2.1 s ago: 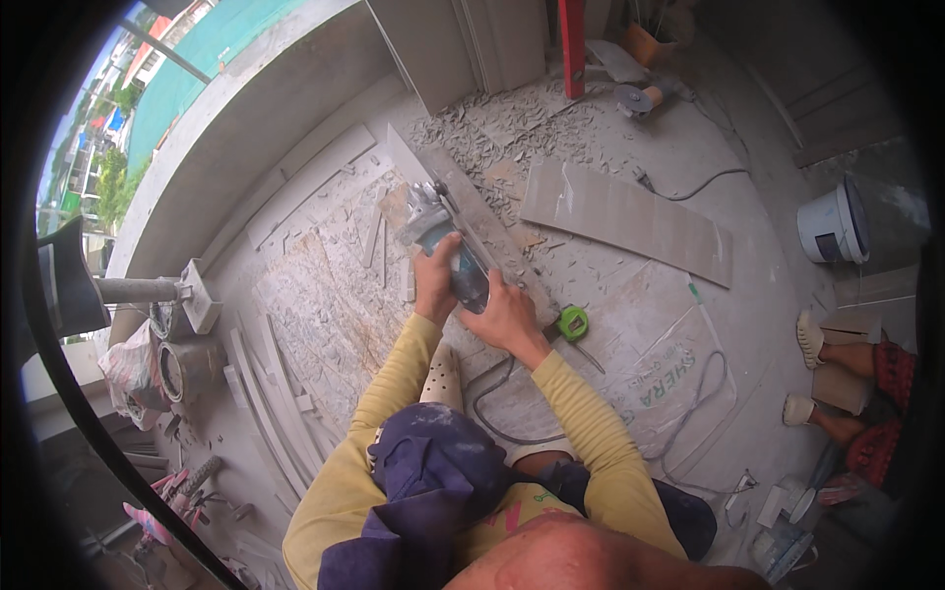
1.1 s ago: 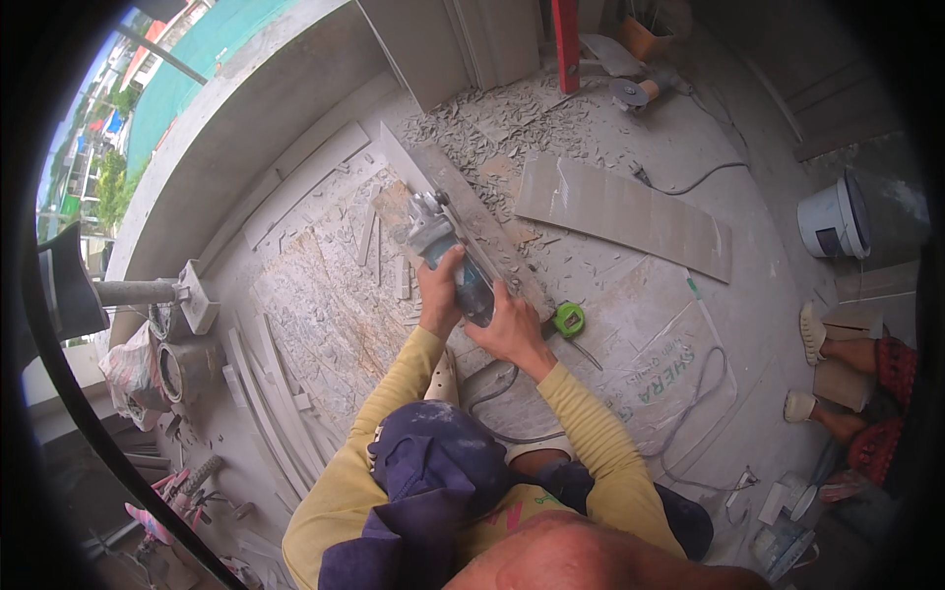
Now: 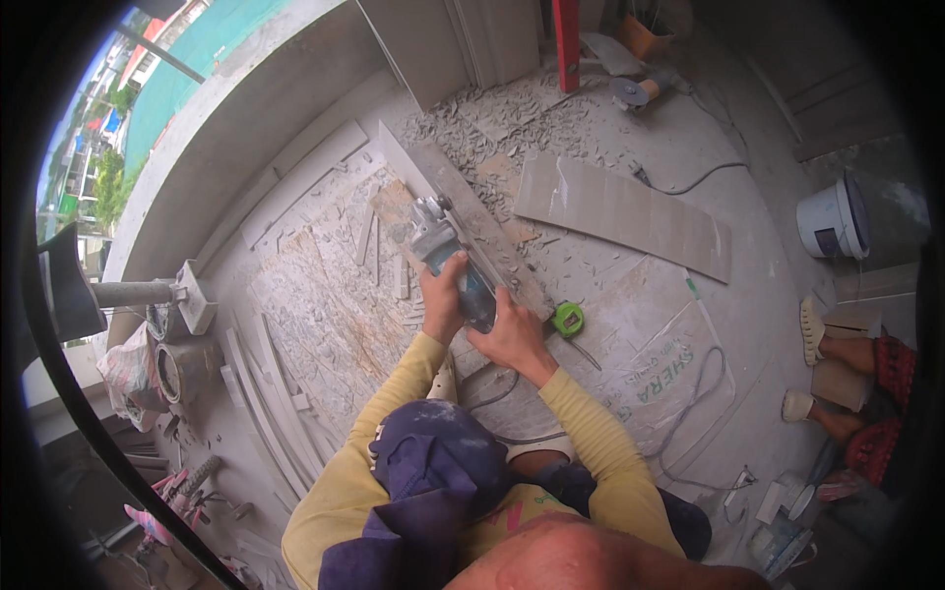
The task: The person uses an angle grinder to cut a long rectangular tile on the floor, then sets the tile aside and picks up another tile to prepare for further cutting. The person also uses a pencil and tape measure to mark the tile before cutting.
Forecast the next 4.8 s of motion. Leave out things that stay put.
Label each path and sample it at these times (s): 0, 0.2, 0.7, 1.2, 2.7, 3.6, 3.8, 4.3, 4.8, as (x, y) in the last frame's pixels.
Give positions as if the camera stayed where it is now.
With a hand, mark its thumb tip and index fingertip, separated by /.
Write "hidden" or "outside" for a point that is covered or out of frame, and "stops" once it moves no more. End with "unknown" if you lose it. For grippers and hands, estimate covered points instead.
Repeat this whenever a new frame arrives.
teal angle grinder: (456, 265) (448, 257) (442, 247) (439, 243) (448, 257) (452, 263) (455, 266) (461, 274) (456, 267)
left hand: (460, 254)/(463, 248) (453, 246)/(457, 240) (446, 236)/(452, 233) (443, 232)/(450, 229) (454, 248)/(459, 241) (457, 253)/(461, 245) (462, 256)/(463, 252) (468, 264)/(469, 257) (462, 257)/(466, 252)
right hand: (472, 330)/(497, 294) (465, 320)/(491, 288) (458, 311)/(485, 281) (453, 308)/(481, 276) (465, 320)/(492, 285) (469, 325)/(493, 291) (472, 328)/(496, 292) stops

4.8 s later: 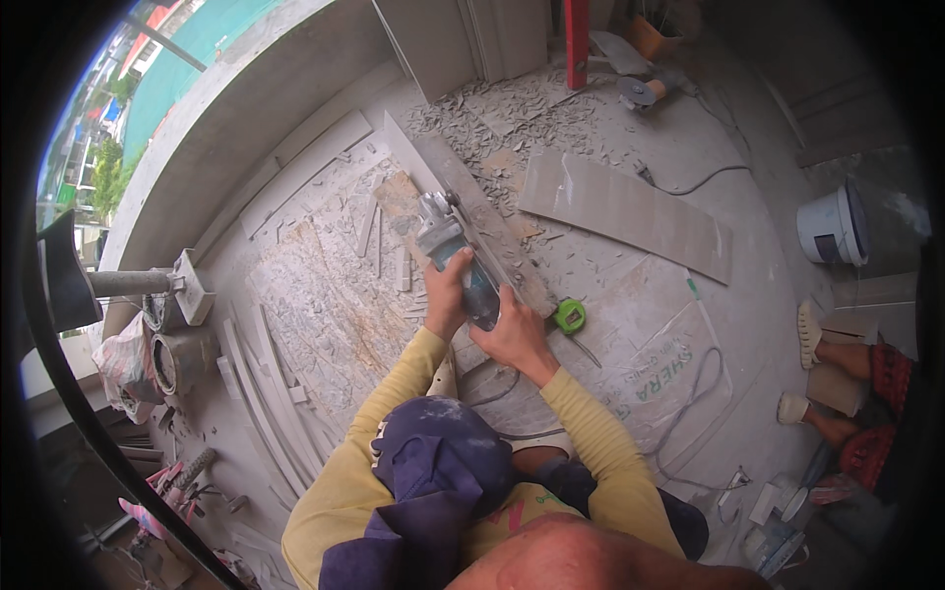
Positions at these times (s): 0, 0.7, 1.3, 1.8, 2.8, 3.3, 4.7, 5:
teal angle grinder: (459, 261) (465, 274) (465, 270) (400, 269) (385, 300) (395, 297) (404, 301) (405, 299)
long gray-beige tile: (456, 206) (456, 206) (456, 206) (445, 209) (407, 152) stops
left hand: (466, 251)/(470, 246) (472, 262)/(473, 256) (474, 259)/(471, 253) (385, 252)/(401, 241) (372, 285)/(385, 280) (384, 282)/(395, 277) (396, 286)/(403, 281) (397, 285)/(404, 279)
right hand: (475, 327)/(501, 291) (481, 335)/(505, 297) (479, 333)/(505, 291) (506, 305)/(520, 288) (443, 200)/(454, 196) (439, 196)/(450, 193) (451, 220)/(464, 214) (454, 222)/(467, 214)

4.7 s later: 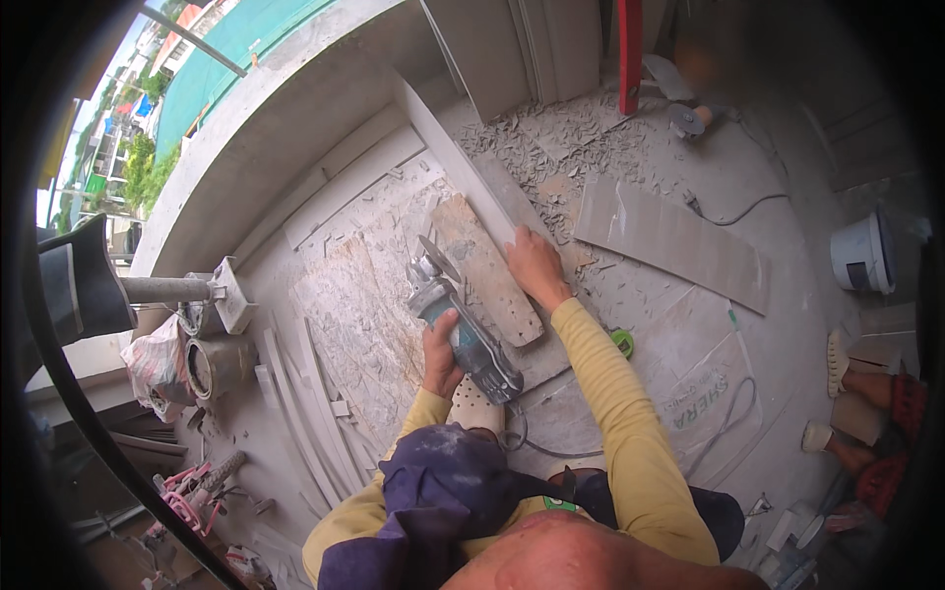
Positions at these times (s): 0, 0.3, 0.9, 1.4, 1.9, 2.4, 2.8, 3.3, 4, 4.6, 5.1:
teal angle grinder: (461, 327) (463, 326) (461, 265) (492, 236) (447, 183) (452, 185) (454, 184) (454, 185) (461, 195) (463, 202) (469, 203)
left hand: (453, 312)/(460, 307) (456, 311)/(462, 305) (470, 262)/(467, 253) (500, 228)/(500, 220) (449, 171)/(456, 173) (453, 175)/(464, 175) (455, 175)/(465, 176) (456, 176)/(467, 176) (467, 186)/(472, 186) (473, 193)/(475, 193) (471, 193)/(476, 191)
right hand: (509, 246)/(522, 241) (512, 249)/(525, 241) (476, 343)/(503, 277) (507, 305)/(540, 264) (462, 246)/(489, 220) (465, 244)/(494, 221) (463, 245)/(493, 219) (465, 246)/(495, 221) (471, 257)/(502, 229) (476, 264)/(505, 239) (479, 267)/(510, 229)

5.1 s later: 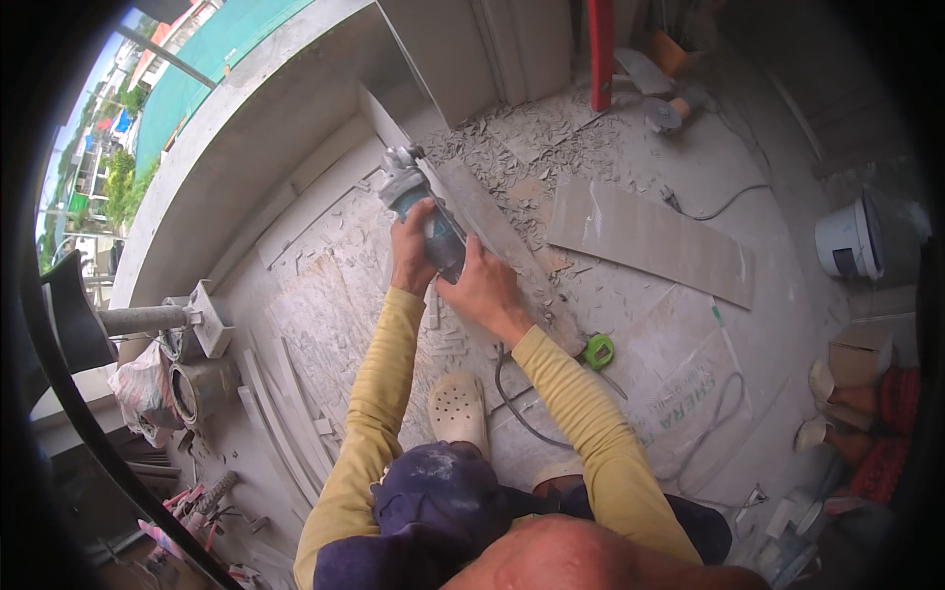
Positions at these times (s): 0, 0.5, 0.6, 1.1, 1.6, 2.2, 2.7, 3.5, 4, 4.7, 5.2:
teal angle grinder: (424, 214) (385, 244) (401, 270) (429, 285) (654, 314) (686, 352) (689, 360) stops
long gray-beige tile: (428, 174) (428, 174) (428, 174) (428, 174) (428, 174) (428, 174) (428, 174) (436, 189) (442, 188) (416, 259) (538, 250)
left hand: (427, 203)/(434, 199) (371, 235)/(389, 223) (381, 257)/(400, 249) (437, 267)/(462, 261) (514, 380)/(515, 369) (501, 382)/(497, 376) (500, 361)/(496, 353) (499, 372)/(493, 361) (497, 364)/(490, 356) (313, 178)/(345, 163) (442, 149)/(486, 128)
right hand: (440, 279)/(470, 237) (402, 312)/(416, 279) (407, 332)/(419, 296) (436, 338)/(443, 309) (651, 390)/(673, 356) (657, 385)/(684, 382) (684, 385)/(713, 381) (469, 248)/(489, 232) (477, 237)/(494, 231) (514, 359)/(520, 352) (493, 290)/(530, 257)

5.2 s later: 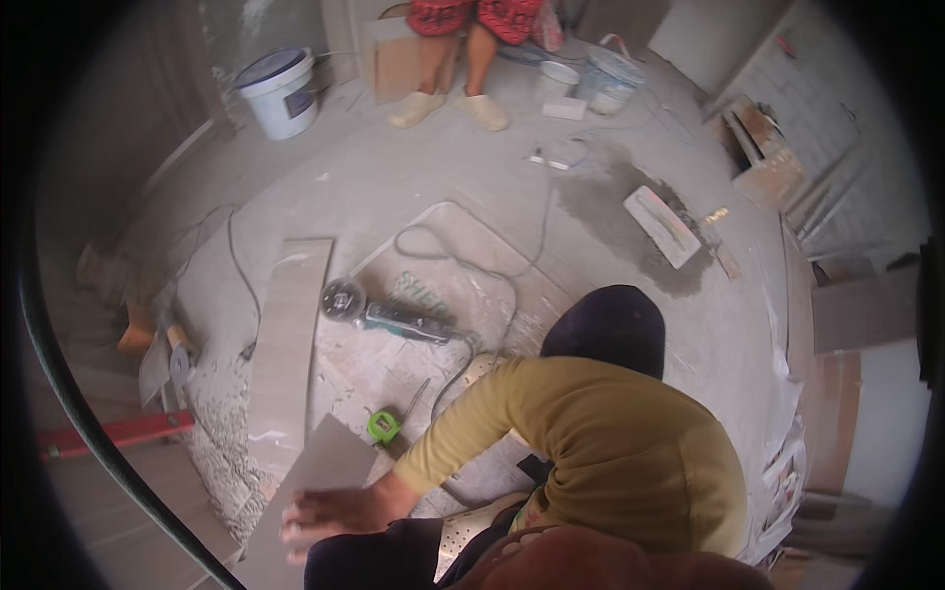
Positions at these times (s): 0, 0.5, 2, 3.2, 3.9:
long gray-beige tile: (307, 494) outside outside (158, 555) (160, 558)
left hand: outside/(221, 564) outside unknown
right hand: (327, 554)/(291, 541) (304, 525)/(287, 533) (304, 491)/(289, 475) (359, 497)/(336, 483) (357, 503)/(335, 492)

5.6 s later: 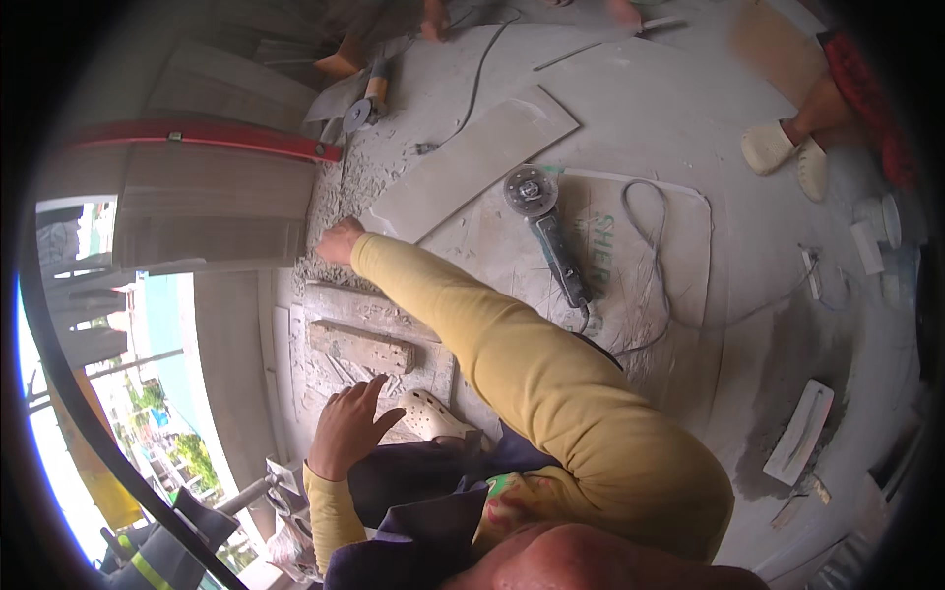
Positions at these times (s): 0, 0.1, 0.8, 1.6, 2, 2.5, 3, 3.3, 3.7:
long beige tile with white streaks: (465, 164) (465, 164) (455, 181) (436, 159) (424, 144) (424, 139) (421, 146) (427, 143) (430, 140)
left hand: (399, 407)/(382, 367) (392, 419)/(369, 382) (393, 470)/(357, 432) (390, 484)/(352, 445) (388, 479)/(350, 439) (386, 485)/(355, 446) (370, 487)/(352, 453) (374, 486)/(352, 450) (366, 482)/(343, 447)
right hand: (334, 258)/(335, 259) (349, 257)/(349, 258) (443, 229)/(423, 214) (407, 180)/(400, 179) (390, 157)/(391, 149) stops

